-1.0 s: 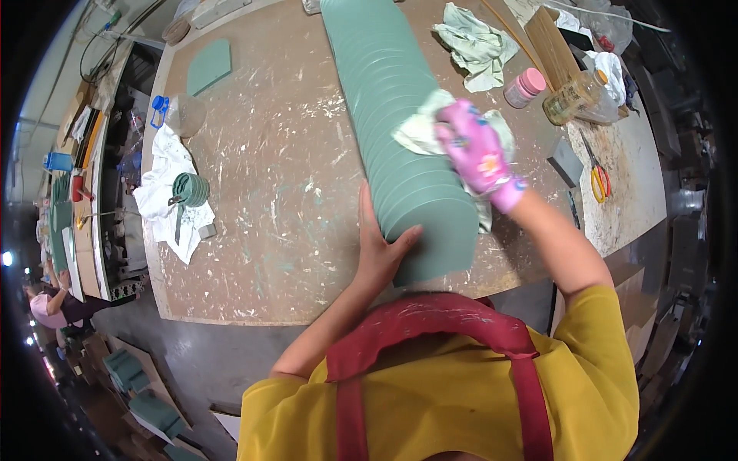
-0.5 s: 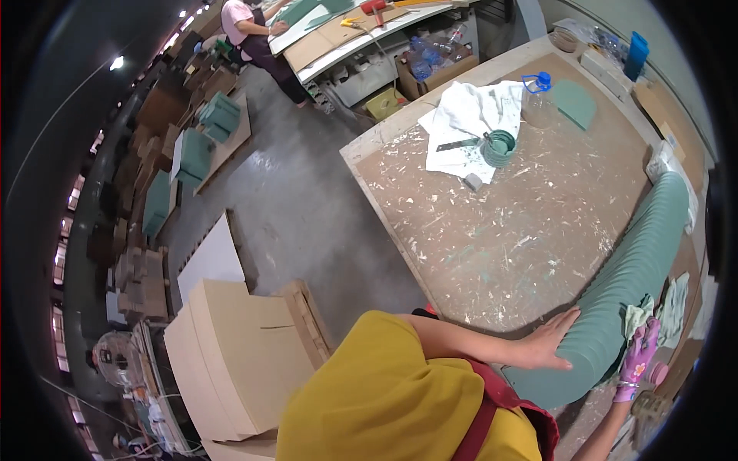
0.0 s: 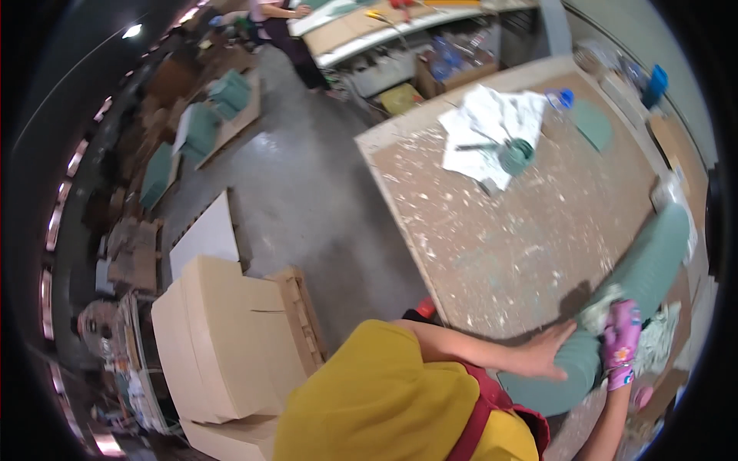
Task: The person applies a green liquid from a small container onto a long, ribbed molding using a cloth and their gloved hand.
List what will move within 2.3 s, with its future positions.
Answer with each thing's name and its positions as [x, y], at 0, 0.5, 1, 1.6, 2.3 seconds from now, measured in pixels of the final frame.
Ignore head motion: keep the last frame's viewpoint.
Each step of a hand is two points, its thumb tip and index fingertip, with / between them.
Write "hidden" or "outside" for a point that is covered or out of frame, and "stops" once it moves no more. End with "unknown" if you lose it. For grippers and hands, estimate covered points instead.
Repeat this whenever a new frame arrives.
green-stained white cloth: [602, 311] [613, 320] [630, 343] [615, 212] [609, 263]
left hand: [556, 374]/[569, 316] [556, 365]/[573, 306] [602, 372]/[639, 338] [632, 198]/[639, 192] [611, 282]/[623, 284]
right hand: [607, 329]/[614, 312] [611, 336]/[617, 322] [640, 368]/[638, 338] [611, 317]/[634, 304] [613, 315]/[633, 306]

